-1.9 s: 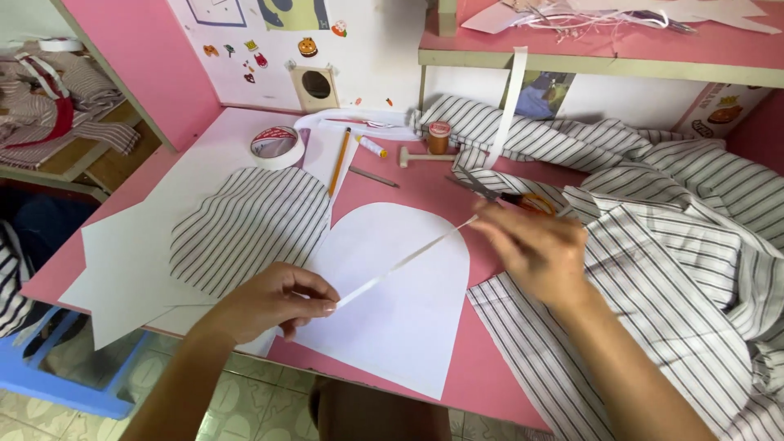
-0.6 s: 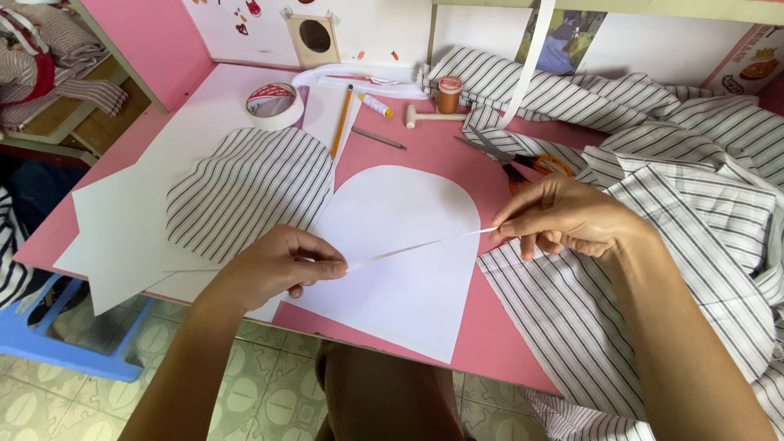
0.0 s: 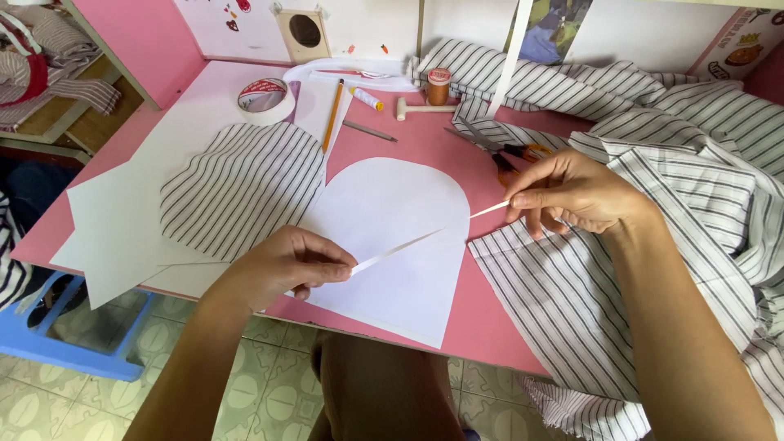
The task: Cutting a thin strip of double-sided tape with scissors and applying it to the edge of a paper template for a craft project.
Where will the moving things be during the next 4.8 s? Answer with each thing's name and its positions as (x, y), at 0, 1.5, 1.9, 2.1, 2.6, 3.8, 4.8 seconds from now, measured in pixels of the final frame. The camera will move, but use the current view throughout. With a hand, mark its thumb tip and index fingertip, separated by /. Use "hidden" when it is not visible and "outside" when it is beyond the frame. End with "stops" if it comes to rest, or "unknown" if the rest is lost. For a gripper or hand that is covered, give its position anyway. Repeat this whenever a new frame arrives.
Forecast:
thin white tape strip: (430, 234) (428, 228) (436, 229) (434, 247) (433, 230) (415, 230) (472, 242)
left hand: (347, 276)/(358, 271) (358, 286)/(373, 252) (348, 284)/(361, 249) (335, 285)/(351, 250) (332, 283)/(347, 247) (329, 285)/(333, 264) (445, 327)/(413, 306)
right hand: (518, 205)/(505, 203) (500, 177)/(490, 165) (523, 189)/(516, 187) (534, 217)/(527, 215) (524, 195)/(521, 186) (496, 195)/(482, 179) (497, 171)/(497, 160)

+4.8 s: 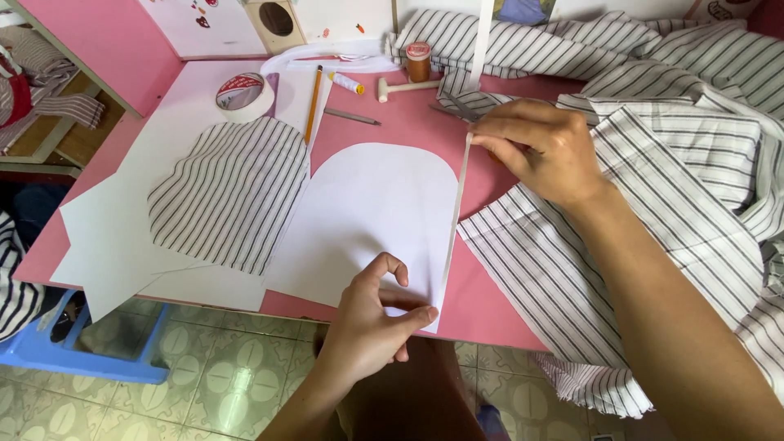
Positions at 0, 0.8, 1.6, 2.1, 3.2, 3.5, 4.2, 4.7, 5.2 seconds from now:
thin white tape strip: (454, 223) (452, 228) (448, 234) (447, 234) (452, 228) (455, 226) (458, 234) (439, 249) (434, 251)
left hand: (434, 312)/(400, 293) (435, 310)/(398, 293) (432, 311)/(392, 296) (431, 313)/(393, 296) (434, 315)/(404, 300) (431, 316)/(402, 299) (430, 324)/(414, 286) (423, 333)/(412, 280) (417, 334)/(415, 270)
right hand: (474, 145)/(473, 134) (468, 145)/(464, 141) (457, 158)/(453, 171) (455, 161)/(453, 173) (464, 157)/(457, 145) (477, 142)/(470, 143) (495, 136)/(486, 134) (462, 170)/(453, 167) (446, 169)/(434, 171)

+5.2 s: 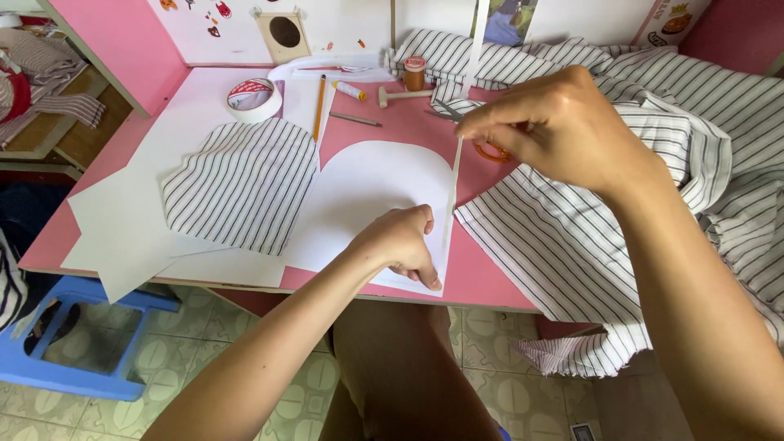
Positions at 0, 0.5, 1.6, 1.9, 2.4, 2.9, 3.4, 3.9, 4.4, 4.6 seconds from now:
left hand: (432, 290)/(426, 240) (439, 277)/(428, 235) (449, 256)/(430, 234) (450, 246)/(433, 241) (452, 214)/(445, 208) (453, 214)/(436, 214) (455, 215)/(438, 214) (454, 214)/(439, 212) (454, 210)/(439, 209) (454, 207)/(442, 207)
right hand: (468, 134)/(459, 136) (478, 129)/(469, 125) (461, 137)/(453, 133) (459, 134)/(455, 125) (457, 131)/(467, 141) (530, 131)/(510, 106) (448, 286)/(444, 258) (439, 303)/(447, 261) (432, 308)/(447, 227) (434, 301)/(452, 230)

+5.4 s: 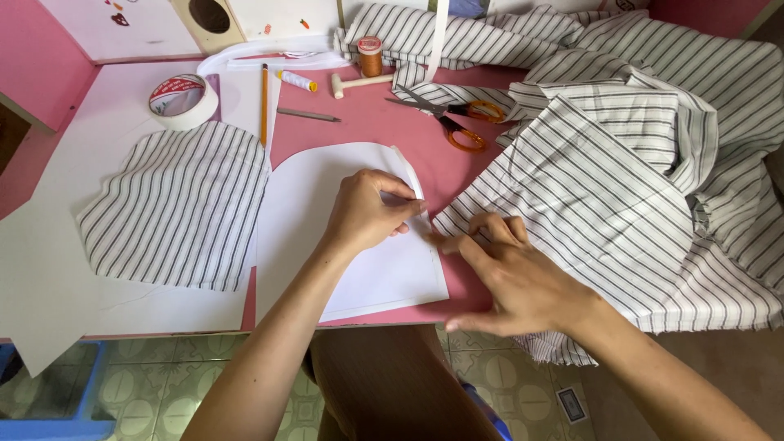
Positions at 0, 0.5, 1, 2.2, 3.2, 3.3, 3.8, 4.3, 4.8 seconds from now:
thin white tape strip: (426, 218) (423, 219) (422, 211) (420, 200) (419, 197) stops
left hand: (428, 202)/(419, 210) (424, 202)/(417, 211) (414, 202)/(418, 205) (406, 177)/(406, 167) (392, 156)/(395, 150) (394, 150)/(392, 146) (403, 132)/(395, 132) (390, 139)/(389, 137) (389, 139)/(388, 141)
right hand: (445, 332)/(445, 251) (447, 322)/(444, 255) (429, 274)/(439, 227) (426, 239)/(434, 199) (424, 213)/(426, 175) (421, 208)/(424, 171) (415, 192)/(420, 163) (424, 170)/(424, 163) (420, 176)/(418, 160)

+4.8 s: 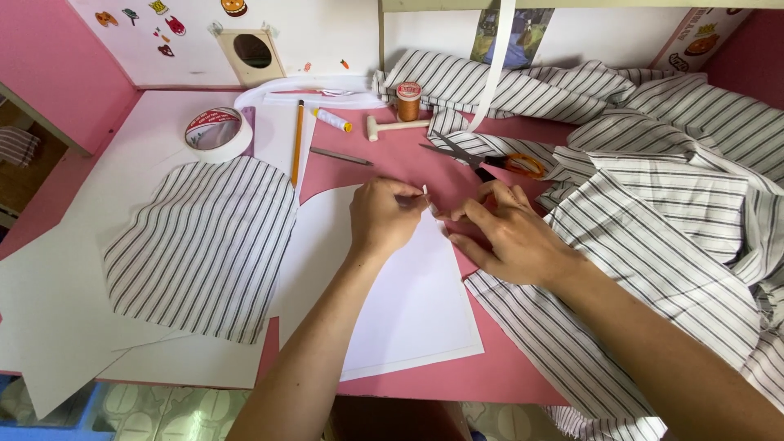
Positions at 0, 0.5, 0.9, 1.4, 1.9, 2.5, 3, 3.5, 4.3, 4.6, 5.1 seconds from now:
left hand: (426, 197)/(424, 197) (429, 194)/(428, 192) (427, 195)/(425, 194) (425, 196)/(421, 196) (412, 188)/(413, 186) (436, 196)/(436, 192) (435, 214)/(440, 210) (436, 211)/(440, 211) (419, 190)/(418, 188) stops
right hand: (457, 239)/(456, 222) (457, 241)/(454, 223) (456, 241)/(449, 223) (450, 248)/(446, 220) (447, 251)/(445, 216) (450, 249)/(452, 220) (451, 251)/(455, 222) (450, 251)/(456, 224) (450, 254)/(440, 219) (446, 253)/(436, 213) (445, 255)/(431, 208)

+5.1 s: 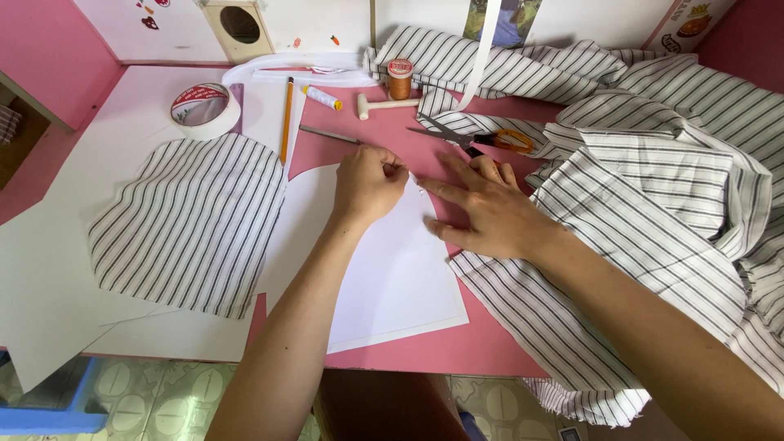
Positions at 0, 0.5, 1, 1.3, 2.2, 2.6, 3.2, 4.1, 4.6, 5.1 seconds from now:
left hand: (403, 171)/(404, 170) (403, 169)/(404, 169) (402, 173)/(403, 175) (400, 172)/(401, 176) (392, 170)/(399, 169) (383, 157)/(386, 148) (403, 184)/(396, 164) (401, 174)/(400, 160) (408, 171)/(394, 163) (403, 170)/(392, 164)
right hand: (432, 229)/(418, 183) (431, 231)/(423, 188) (434, 231)/(427, 195) (433, 230)/(422, 185) (431, 232)/(416, 184) (430, 231)/(409, 173) (428, 222)/(422, 181) (428, 218)/(422, 187) (426, 217)/(426, 192) (416, 216)/(424, 193)

